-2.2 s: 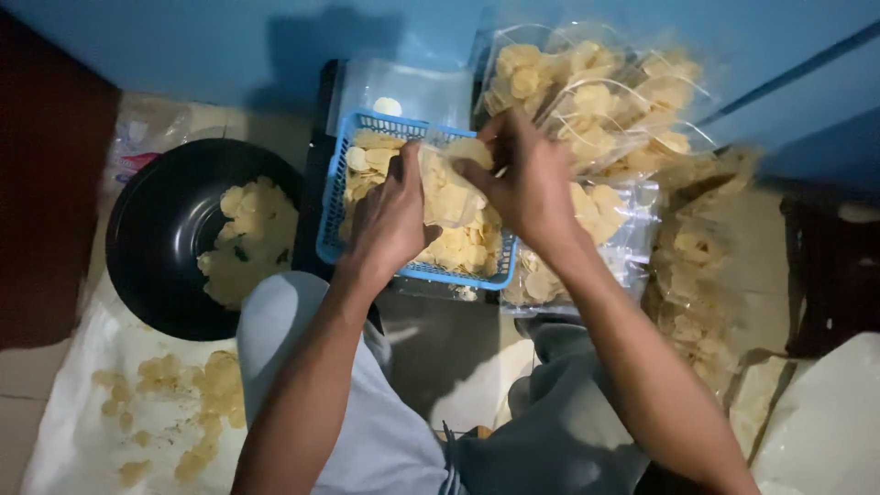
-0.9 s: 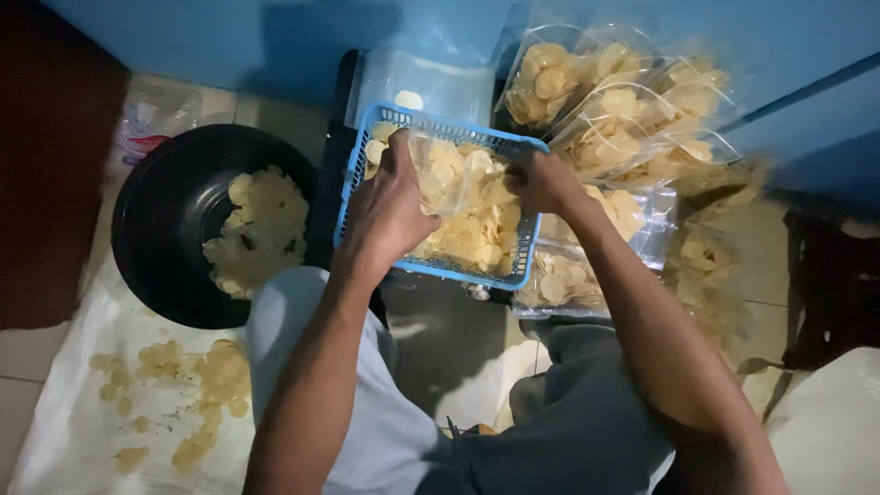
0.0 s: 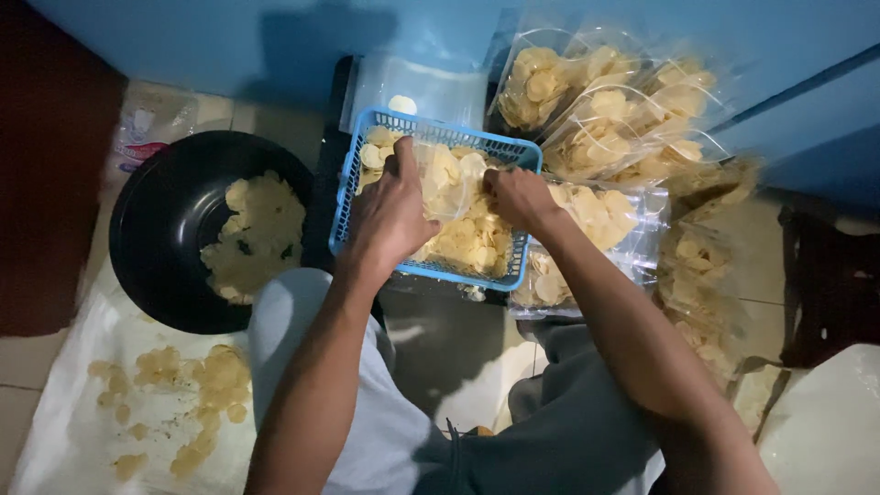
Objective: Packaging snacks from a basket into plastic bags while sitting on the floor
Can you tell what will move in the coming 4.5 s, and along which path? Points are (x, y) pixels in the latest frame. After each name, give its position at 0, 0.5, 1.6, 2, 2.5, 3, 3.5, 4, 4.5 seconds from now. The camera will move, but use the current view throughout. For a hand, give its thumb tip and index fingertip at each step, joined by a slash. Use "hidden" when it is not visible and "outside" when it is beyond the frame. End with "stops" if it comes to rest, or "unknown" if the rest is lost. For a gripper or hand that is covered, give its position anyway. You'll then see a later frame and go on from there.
clear plastic bag of chips: (441, 182) (441, 181) (439, 166) (410, 140) (374, 108) (376, 111) (377, 110) (373, 105) (391, 104)
left hand: (432, 224)/(410, 146) (431, 229)/(414, 146) (447, 194)/(411, 111) (435, 167)/(371, 97) (415, 142)/(327, 86) (414, 149)/(333, 87) (411, 155)/(330, 91) (415, 145)/(331, 85) (433, 150)/(347, 89)
right hand: (488, 204)/(493, 192) (494, 180)/(500, 169) (545, 96)/(526, 106) (500, 173)/(506, 167) (427, 228)/(452, 142) (433, 237)/(445, 160) (455, 195)/(453, 165) (488, 177)/(483, 147) (513, 169)/(516, 174)

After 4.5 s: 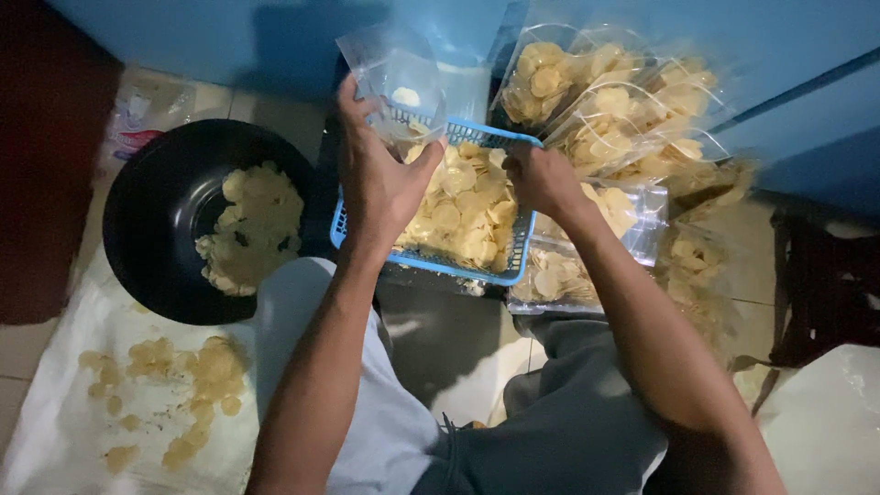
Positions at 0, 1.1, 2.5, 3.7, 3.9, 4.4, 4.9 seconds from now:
clear plastic bag of chips: (399, 96) (457, 182) (447, 181) (436, 184) (430, 182) stops
left hand: (438, 144)/(355, 80) (467, 164)/(446, 140) (482, 221)/(403, 100) (443, 216)/(438, 112) (438, 217)/(428, 117) stops
right hand: (515, 166)/(518, 171) (499, 173)/(503, 173) (463, 215)/(447, 179) (474, 196)/(488, 187) (487, 186)/(489, 178) (461, 195)/(464, 192) (449, 214)/(451, 208)

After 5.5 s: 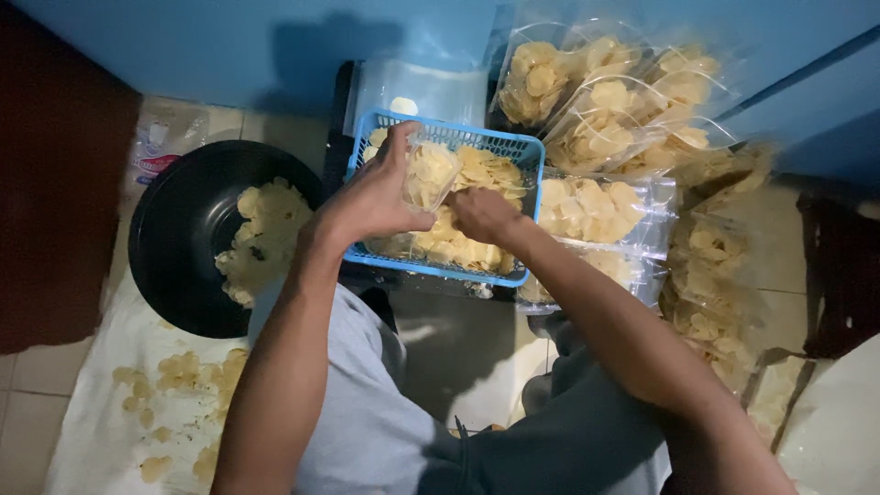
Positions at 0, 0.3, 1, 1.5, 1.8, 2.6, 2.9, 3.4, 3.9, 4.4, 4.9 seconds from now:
small stack of round yellow chips: hidden hidden hidden hidden hidden hidden hidden (498, 140) (459, 164) hidden hidden
left hand: (436, 222)/(419, 128) (439, 221)/(420, 129) (442, 219)/(429, 129) (442, 221)/(436, 133) (440, 222)/(434, 131) (429, 222)/(437, 137) (426, 220)/(433, 137) (437, 226)/(442, 132) (439, 226)/(445, 126) (438, 206)/(429, 102) (427, 221)/(428, 122)
right hand: (455, 224)/(454, 211) (470, 196)/(476, 194) (509, 176)/(520, 173) (481, 226)/(462, 211) (487, 227)/(489, 219) (497, 218)/(496, 205) (493, 212)/(495, 203) (497, 150)/(517, 138) (467, 145)/(469, 162) (515, 165)/(523, 169) (516, 176)/(530, 175)

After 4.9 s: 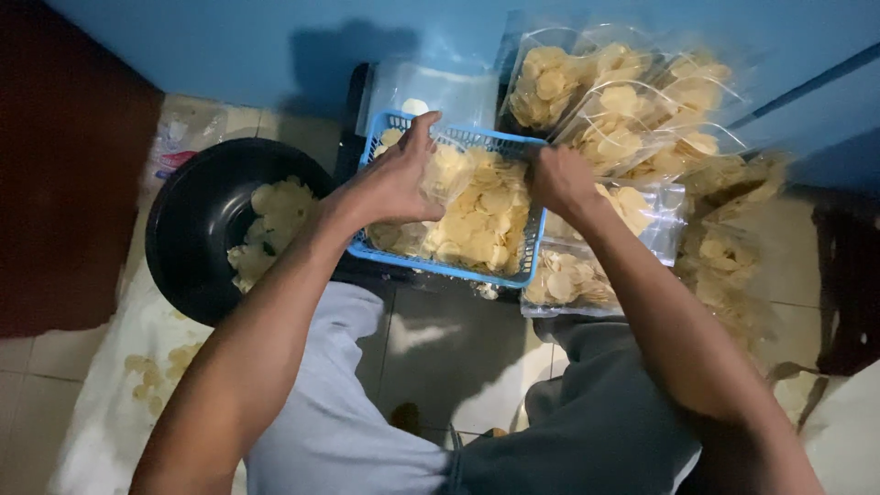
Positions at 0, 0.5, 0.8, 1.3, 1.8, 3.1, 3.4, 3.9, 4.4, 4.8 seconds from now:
left hand: (436, 217)/(440, 121) (438, 211)/(445, 117) (437, 210)/(441, 122) (437, 210)/(444, 123) (440, 211)/(446, 120) (435, 209)/(443, 122) (439, 212)/(447, 125) (435, 210)/(442, 117) (449, 227)/(460, 125) (445, 225)/(457, 124)
right hand: (526, 177)/(540, 177) (505, 222)/(494, 207) (508, 213)/(503, 197) (497, 239)/(494, 222) (496, 200)/(506, 198) (499, 203)/(497, 186) (490, 227)/(475, 209) (488, 186)/(490, 165) (486, 149)/(510, 126) (490, 142)/(489, 142)

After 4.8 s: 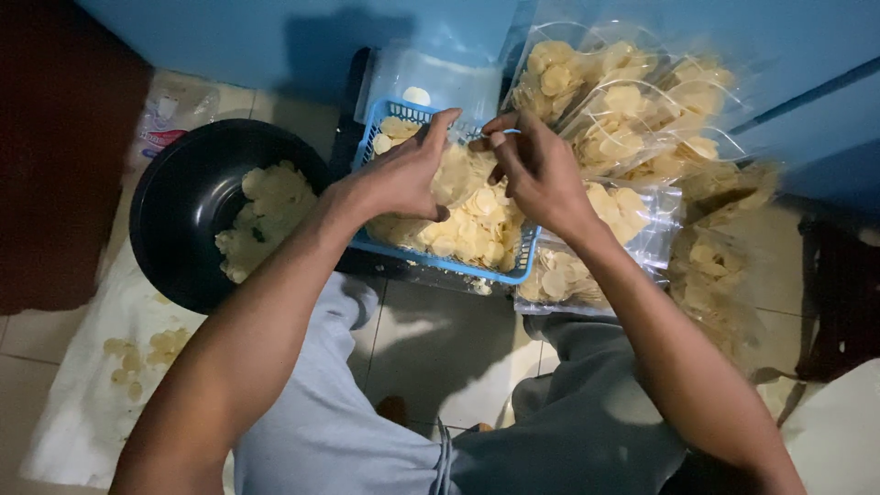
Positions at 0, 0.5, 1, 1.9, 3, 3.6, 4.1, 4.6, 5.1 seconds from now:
clear plastic bag of chips: (451, 182) (443, 164) (439, 175) stops
left hand: (443, 216)/(459, 114) (451, 185)/(441, 77) (445, 201)/(445, 97) (442, 202)/(441, 95) (443, 204)/(444, 99) (442, 205)/(444, 97) (441, 207)/(443, 98) (436, 198)/(447, 106) (433, 197)/(445, 107)
right hand: (494, 132)/(492, 133) (538, 176)/(544, 178) (503, 181)/(506, 166) (486, 221)/(481, 195) (528, 172)/(520, 163) (500, 199)/(502, 200) (512, 183)/(511, 176) (481, 210)/(479, 198) (502, 229)/(497, 213)

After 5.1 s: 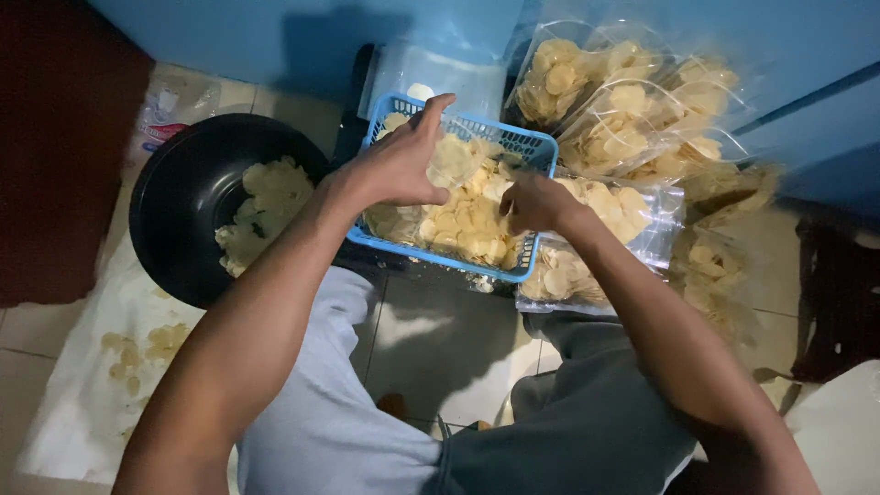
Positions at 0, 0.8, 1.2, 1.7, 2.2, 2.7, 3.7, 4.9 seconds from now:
small stack of round yellow chips: hidden hidden hidden (506, 165) (507, 134) hidden hidden hidden
left hand: (441, 194)/(454, 104) (445, 202)/(457, 100) (443, 194)/(456, 105) (441, 199)/(456, 106) (445, 211)/(462, 110) stops
right hand: (507, 228)/(502, 212) (512, 190)/(505, 185) (499, 209)/(491, 191) (504, 165)/(517, 171) (508, 125)/(528, 114) (533, 110)/(523, 135) (508, 215)/(509, 208) (513, 178)/(522, 180)

